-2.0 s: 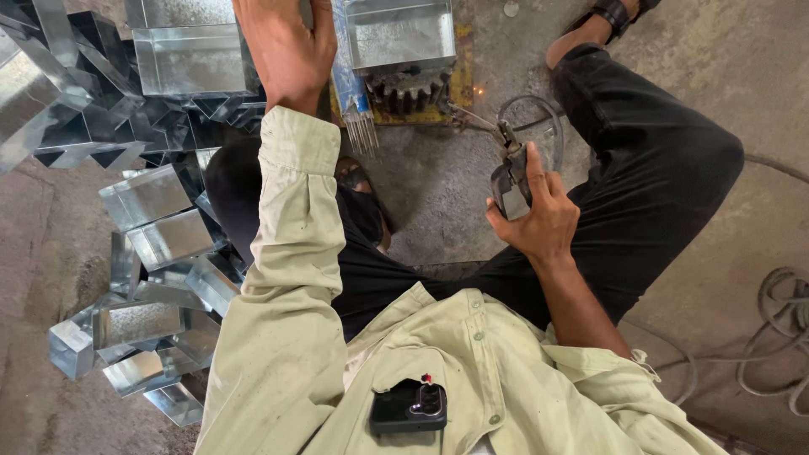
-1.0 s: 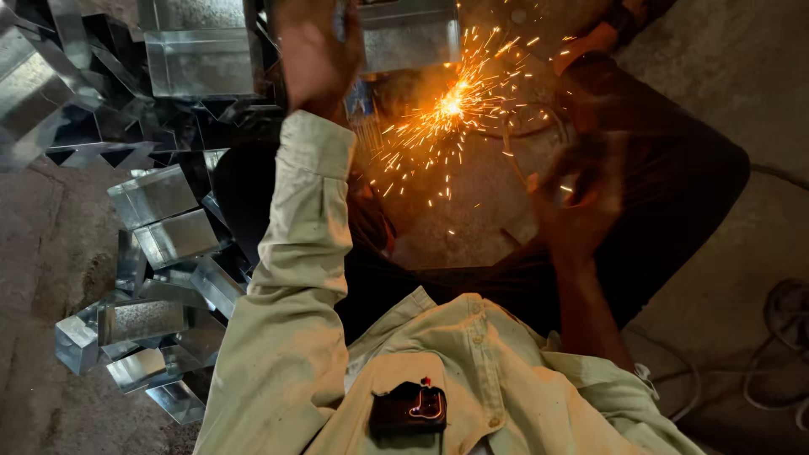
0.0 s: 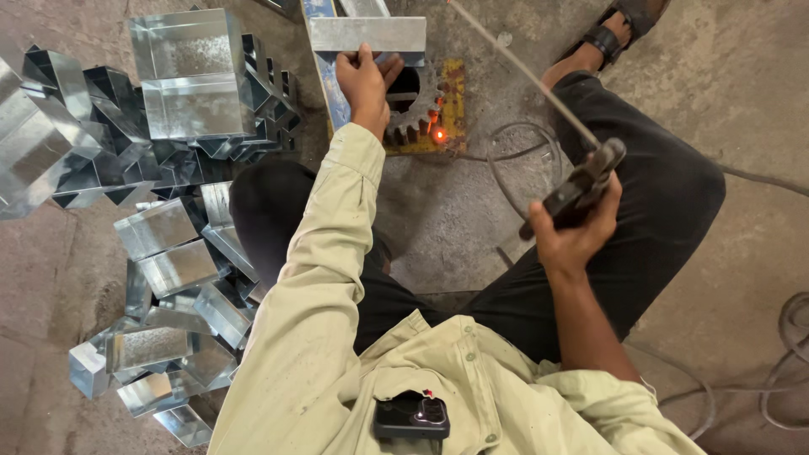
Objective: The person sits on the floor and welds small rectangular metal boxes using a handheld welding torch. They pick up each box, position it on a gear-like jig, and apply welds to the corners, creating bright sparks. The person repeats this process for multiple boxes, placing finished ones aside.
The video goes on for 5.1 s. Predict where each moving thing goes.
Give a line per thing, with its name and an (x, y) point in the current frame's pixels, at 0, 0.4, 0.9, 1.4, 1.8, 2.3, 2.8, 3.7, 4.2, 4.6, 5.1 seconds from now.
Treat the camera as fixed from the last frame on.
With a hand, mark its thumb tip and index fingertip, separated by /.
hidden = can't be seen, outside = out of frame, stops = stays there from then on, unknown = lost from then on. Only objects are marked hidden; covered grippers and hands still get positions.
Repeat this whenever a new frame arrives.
welding electrode holder with rod: (576, 190) (563, 218) (557, 215) (559, 215) (557, 213) (559, 210) (558, 211) (567, 210) (570, 207) (591, 206) (568, 211)
rectangular galvanized metal box: (368, 40) (370, 41) (368, 40) (367, 39) (367, 41) (363, 38) (367, 41) (365, 38) (365, 41) (397, 49) (391, 49)
left hand: (362, 46)/(367, 53) (367, 44)/(372, 56) (368, 46)/(372, 54) (366, 43)/(370, 58) (365, 44)/(369, 57) (365, 42)/(368, 55) (365, 43)/(370, 55) (366, 38)/(371, 52) (360, 41)/(360, 51) (381, 42)/(388, 36) (392, 47)/(390, 28)
right hand: (533, 203)/(597, 166) (519, 231)/(583, 185) (517, 228)/(567, 194) (516, 231)/(578, 184) (516, 230)/(573, 184) (520, 233)/(577, 184) (517, 228)/(574, 181) (523, 230)/(583, 185) (524, 223)/(586, 182) (543, 219)/(607, 181) (524, 229)/(584, 187)

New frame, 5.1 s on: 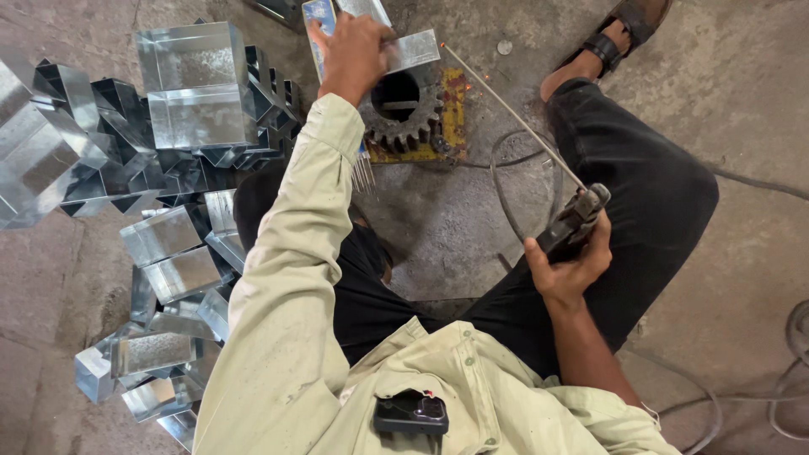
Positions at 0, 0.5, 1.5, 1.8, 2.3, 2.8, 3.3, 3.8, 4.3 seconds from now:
left hand: (396, 54)/(394, 35) (381, 72)/(392, 33) (347, 29)/outside (343, 32)/outside (351, 24)/outside (350, 29)/outside (350, 28)/outside (350, 30)/outside (353, 28)/outside

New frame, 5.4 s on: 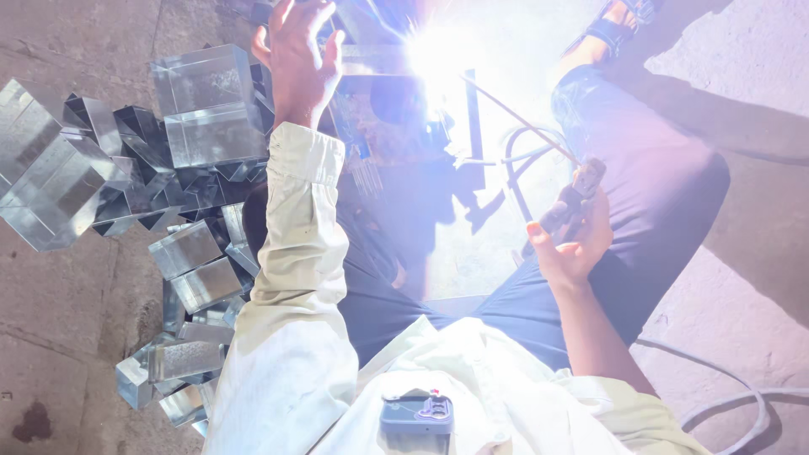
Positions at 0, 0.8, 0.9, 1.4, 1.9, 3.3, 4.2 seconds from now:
welding electrode holder with rod: (570, 202) (615, 199) (622, 198) (620, 194) (621, 202) (524, 199) (556, 182)
rectangular galvanized metal box: (378, 61) (378, 61) (375, 62) (365, 102) (375, 114) hidden hidden
rectangular galvanized metal box: (234, 222) (234, 222) (234, 222) (234, 222) (234, 222) (234, 222) (258, 118)
left hand: (339, 38)/(331, 5) (389, 59)/(370, 7) (393, 74)/(388, 13) (381, 102)/(383, 91) (385, 143)/(391, 130) (277, 278)/(256, 268) (269, 151)/(232, 126)
right hand: (530, 221)/(581, 176) (569, 209)/(631, 178) (571, 207)/(635, 170) (579, 207)/(634, 166) (582, 211)/(637, 170) (544, 189)/(515, 181) (520, 201)/(575, 155)

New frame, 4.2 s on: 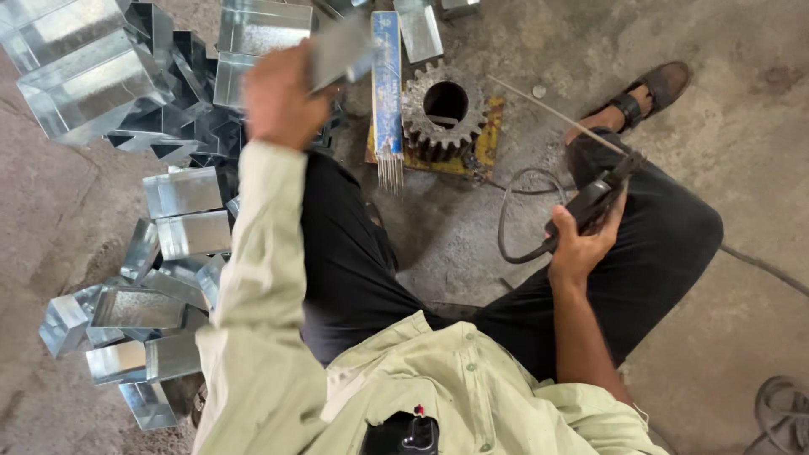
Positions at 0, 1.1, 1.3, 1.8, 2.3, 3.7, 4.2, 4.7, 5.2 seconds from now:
welding electrode holder with rod: (594, 198) (597, 213) (598, 213) (604, 212) (599, 211) (600, 211) (619, 216) (619, 216) (596, 223)
rectangular galvanized metal box: (339, 53) (440, 61) (442, 60) (442, 59) (442, 59) (442, 59) (442, 59) (440, 26) (433, 53)
left hand: (333, 91)/(309, 53) (412, 71)/(431, 40) (411, 73)/(430, 33) (389, 37)/outside (396, 34)/outside (403, 36)/outside (418, 52)/outside (457, 42)/(438, 39) (424, 52)/(430, 58)
right hand: (559, 207)/(616, 180) (547, 232)/(629, 210) (548, 231)/(629, 210) (553, 229)/(635, 210) (552, 232)/(626, 211) (555, 230)/(631, 205) (567, 230)/(651, 218) (566, 232)/(651, 222) (549, 241)/(629, 222)

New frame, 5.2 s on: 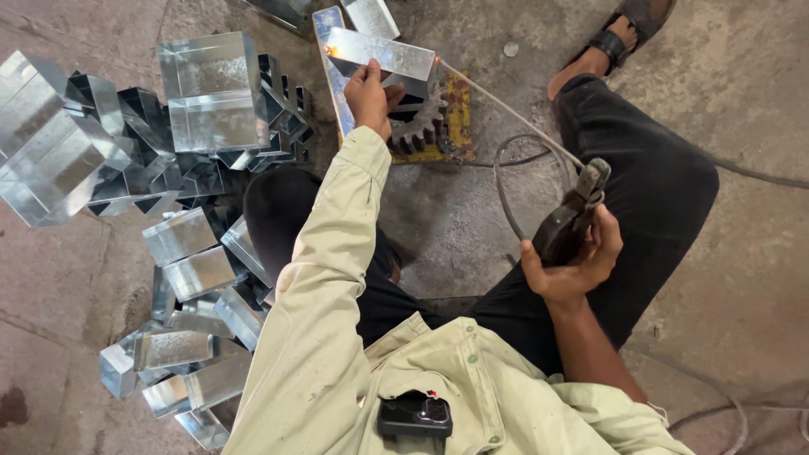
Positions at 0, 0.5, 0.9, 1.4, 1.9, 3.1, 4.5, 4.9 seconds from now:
welding electrode holder with rod: (570, 215) (557, 224) (562, 214) (560, 213) (560, 216) (559, 210) (613, 205) (603, 209)
left hand: (373, 61)/(382, 64) (365, 71)/(364, 73) outside (423, 444)/(452, 420) (297, 113)/(298, 108) (286, 117)/(287, 118) (388, 107)/(392, 100) (398, 57)/(404, 52)
right hand: (527, 241)/(603, 210) (520, 249)/(588, 219) (522, 242)/(594, 209) (519, 240)/(590, 204) (520, 236)/(582, 200) (520, 238)/(581, 201) (560, 230)/(649, 205) (550, 232)/(635, 208)

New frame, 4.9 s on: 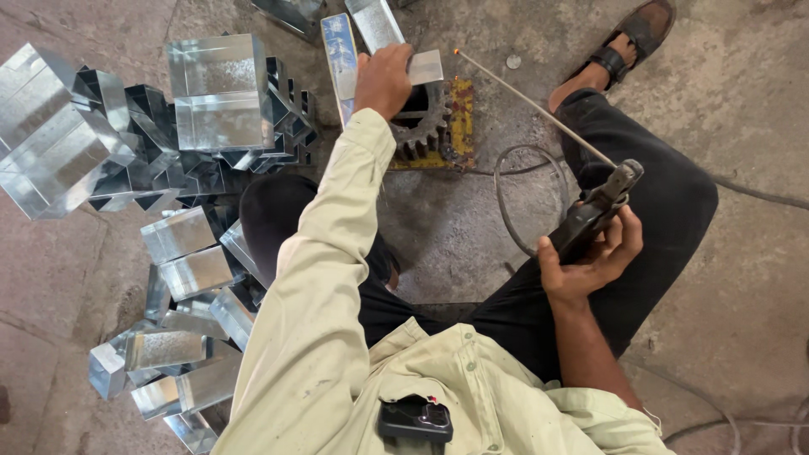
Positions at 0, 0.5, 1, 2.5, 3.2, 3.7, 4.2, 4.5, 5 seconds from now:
welding electrode holder with rod: (594, 212) (570, 196) (570, 205) (573, 206) (588, 204) (580, 203) (566, 210) stops
rectangular galvanized metal box: (394, 72) (398, 73) (398, 70) (404, 71) (404, 71) (388, 45) (391, 61) stops
left hand: (398, 61)/(405, 57) (392, 95)/(393, 51) (383, 94)/(391, 46) (359, 50)/outside (401, 71)/(376, 16) (383, 49)/(382, 51) (387, 59)/(390, 75) (359, 51)/(369, 75) (299, 41)/(322, 64)
right hand: (542, 235)/(625, 212) (523, 223)/(602, 192) (525, 230)/(601, 200) (528, 231)/(602, 199) (539, 226)/(623, 199) (535, 226)/(614, 198) (525, 235)/(596, 206) stops

